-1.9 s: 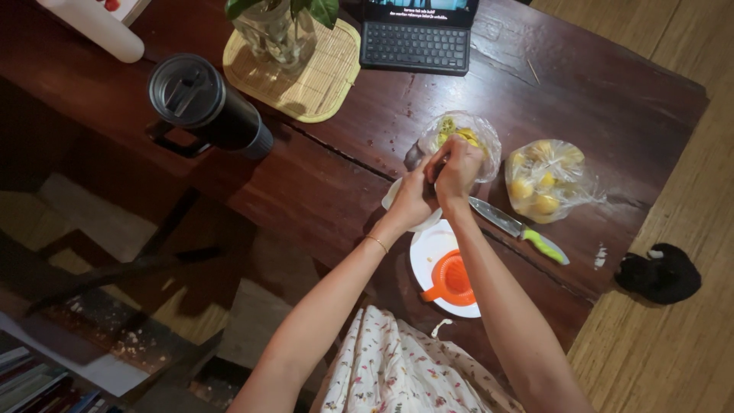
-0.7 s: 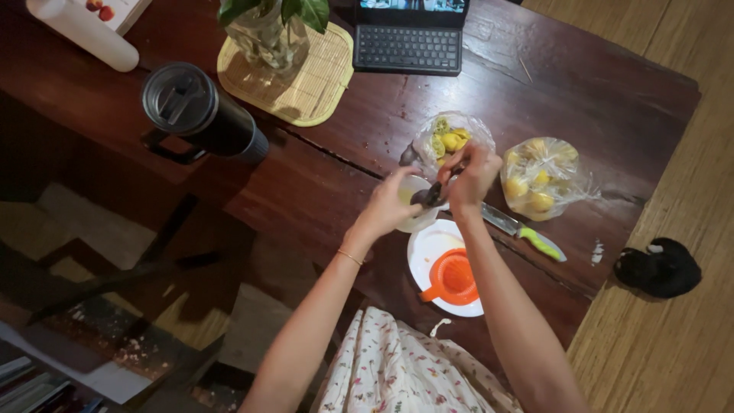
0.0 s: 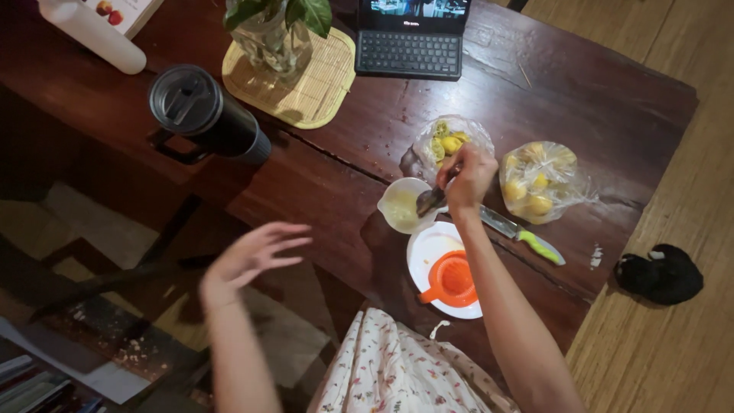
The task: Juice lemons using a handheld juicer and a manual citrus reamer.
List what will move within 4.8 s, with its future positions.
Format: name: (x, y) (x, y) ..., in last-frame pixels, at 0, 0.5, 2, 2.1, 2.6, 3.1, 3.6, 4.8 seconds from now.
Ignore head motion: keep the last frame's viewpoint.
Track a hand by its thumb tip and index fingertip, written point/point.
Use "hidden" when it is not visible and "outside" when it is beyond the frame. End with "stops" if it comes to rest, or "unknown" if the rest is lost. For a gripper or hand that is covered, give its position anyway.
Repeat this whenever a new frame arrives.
metal handheld citrus squeezer: (434, 197) (422, 193) (415, 205) (415, 209) (417, 189) (419, 183) (424, 189) (410, 188)
yellow lemon half: hidden hidden (433, 215) (432, 216) (413, 203) (414, 201) (418, 205) (413, 187)
left hand: (278, 235)/(295, 229) (273, 243)/(232, 223) (398, 201)/(404, 192) (395, 213)/(398, 197) (396, 230)/(391, 241) (397, 234)/(386, 245) (403, 239)/(397, 251) (398, 205)/(410, 224)
right hand: (473, 144)/(456, 167) (451, 133)/(434, 163) (434, 168)/(442, 175) (441, 163)/(447, 171) (454, 116)/(459, 136) (472, 151)/(483, 143) (410, 213)/(423, 192) (428, 172)/(418, 148)

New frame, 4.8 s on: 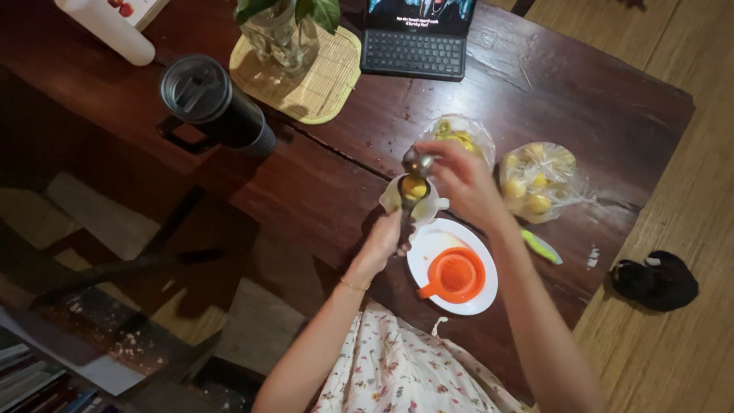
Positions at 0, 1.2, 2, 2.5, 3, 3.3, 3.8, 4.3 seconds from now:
metal handheld citrus squeezer: (413, 189) (421, 195) (425, 196) (423, 221) (427, 215) (427, 213) (426, 218) (425, 221)
left hand: (401, 207)/(413, 227) (413, 218)/(417, 151) (431, 213)/(439, 172) (419, 229)/(434, 196) (427, 223)/(436, 198) (424, 219)/(434, 194) (424, 224)/(434, 199) (424, 228)/(434, 199)
right hand: (431, 170)/(420, 147) (415, 217)/(421, 158) (422, 212)/(426, 180) (419, 232)/(427, 206) (424, 226)/(430, 203) (422, 222)/(429, 199) (422, 228)/(429, 205) (422, 231)/(429, 206)

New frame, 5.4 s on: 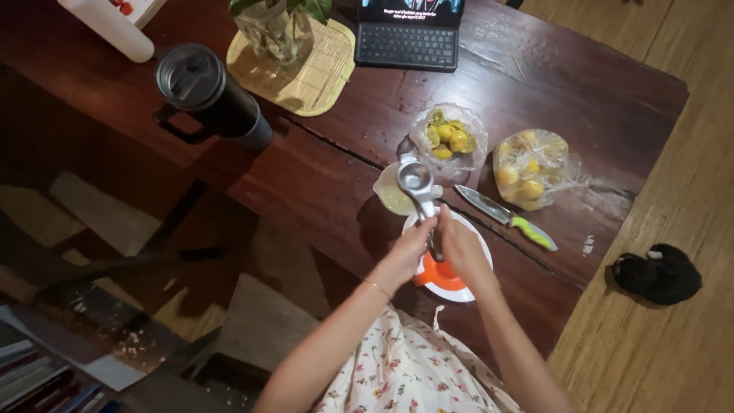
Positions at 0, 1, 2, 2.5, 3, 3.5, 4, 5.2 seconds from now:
metal handheld citrus squeezer: (420, 193) (420, 197) (420, 200) (429, 197) (434, 193) (441, 195) (464, 228) (466, 232)
orange plastic citrus reamer: (442, 273) (442, 273) (442, 273) (442, 273) (442, 273) (442, 273) (466, 271) (458, 271)
left hand: (434, 218)/(443, 220) (450, 214)/(462, 220) (447, 219)/(456, 227) (448, 219)/(449, 225) (413, 242)/(418, 232) (440, 223)/(443, 224) (465, 251)/(467, 251) (420, 285)/(408, 274)
right hand: (446, 216)/(441, 230) (432, 238)/(452, 229) (433, 238)/(446, 242) (436, 237)/(452, 236) (443, 233)/(455, 240) (444, 225)/(443, 232) (476, 251)/(481, 252) (486, 244)/(482, 233)

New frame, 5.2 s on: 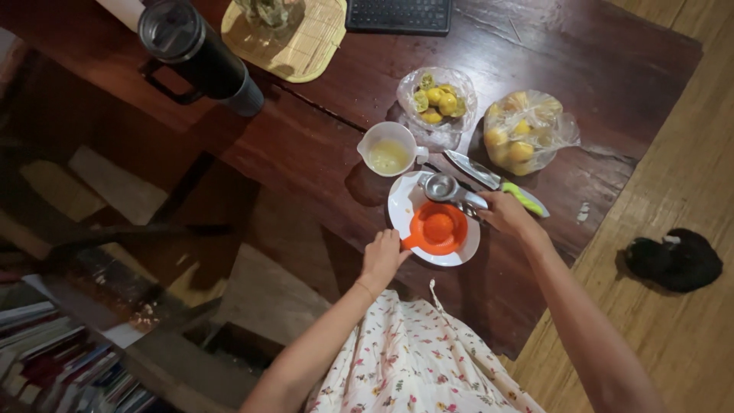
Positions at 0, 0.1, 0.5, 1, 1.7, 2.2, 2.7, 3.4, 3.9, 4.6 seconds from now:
metal handheld citrus squeezer: (452, 194) (452, 193) (449, 197) (442, 201) (440, 209) (440, 209) (440, 209) (454, 170) (422, 173) (423, 194)
orange plastic citrus reamer: (437, 228) (437, 229) (409, 226) (383, 154) (380, 156) (371, 145) (363, 136) (353, 121) stops
translucent plastic measuring cup: (388, 149) (388, 149) (388, 149) (388, 149) (380, 158) (372, 151) hidden hidden hidden hidden
yellow lemon half: hidden hidden hidden hidden hidden hidden hidden (442, 175) (430, 179) (432, 192)
left hand: (409, 252)/(397, 240) (406, 252)/(397, 245) (387, 260)/(387, 255) (389, 198)/(389, 197) (403, 182)/(408, 186) (381, 171)/(380, 182) (377, 181)/(363, 186) (434, 158)/(443, 146) (378, 185)/(381, 179) (376, 198)/(373, 184)
right hand: (478, 212)/(474, 201) (479, 213)/(474, 202) (475, 216)/(470, 204) (460, 224)/(462, 199) (424, 170)/(407, 143) (406, 170)/(402, 153) (397, 175)/(398, 156) (477, 175)/(471, 179) (433, 202)/(433, 180) (431, 205)/(441, 192)

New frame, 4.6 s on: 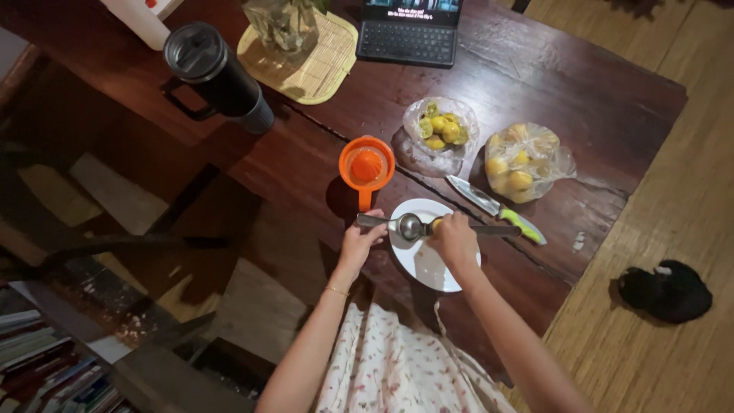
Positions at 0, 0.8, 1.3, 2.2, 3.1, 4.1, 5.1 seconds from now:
metal handheld citrus squeezer: (428, 228) (425, 212) stops
orange plastic citrus reamer: (367, 164) (367, 164) (351, 137) (349, 109) (352, 106) (349, 119) (367, 147)
yellow lemon half: (437, 226) (428, 199) (412, 166) (352, 99) hidden hidden hidden
left hand: (383, 228)/(381, 214) (323, 195)/(336, 202) (363, 179)/(342, 178) (340, 138)/(341, 138) (349, 129)/(356, 133) (348, 143)/(343, 146) (364, 179)/(361, 175)
right hand: (435, 238)/(446, 226) (452, 201)/(433, 191) (431, 171)/(424, 154) (368, 115)/(369, 86) (368, 115)/(370, 99) (359, 115)/(367, 93) (370, 143)/(365, 112)

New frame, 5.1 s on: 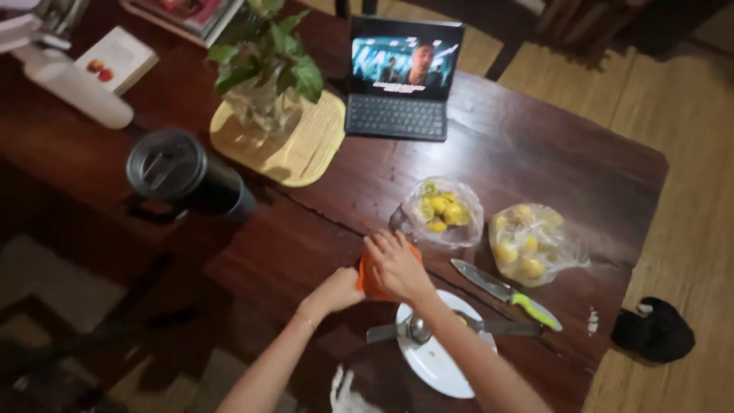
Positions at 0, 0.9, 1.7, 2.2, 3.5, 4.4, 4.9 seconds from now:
orange plastic citrus reamer: (378, 273) (391, 278) (395, 279) (384, 276) (393, 275) (397, 284) (397, 286)
left hand: (371, 290)/(366, 284) (371, 303)/(368, 302) (388, 311)/(376, 305) (387, 308)/(380, 304) (388, 304)/(381, 300) (388, 316)/(382, 302) (392, 317)/(382, 310)
right hand: (377, 262)/(372, 235) (370, 285)/(359, 243) (371, 305)/(349, 264) (376, 257)/(390, 228) (382, 273)/(394, 261) (383, 271)/(391, 253) (372, 260)/(375, 254)

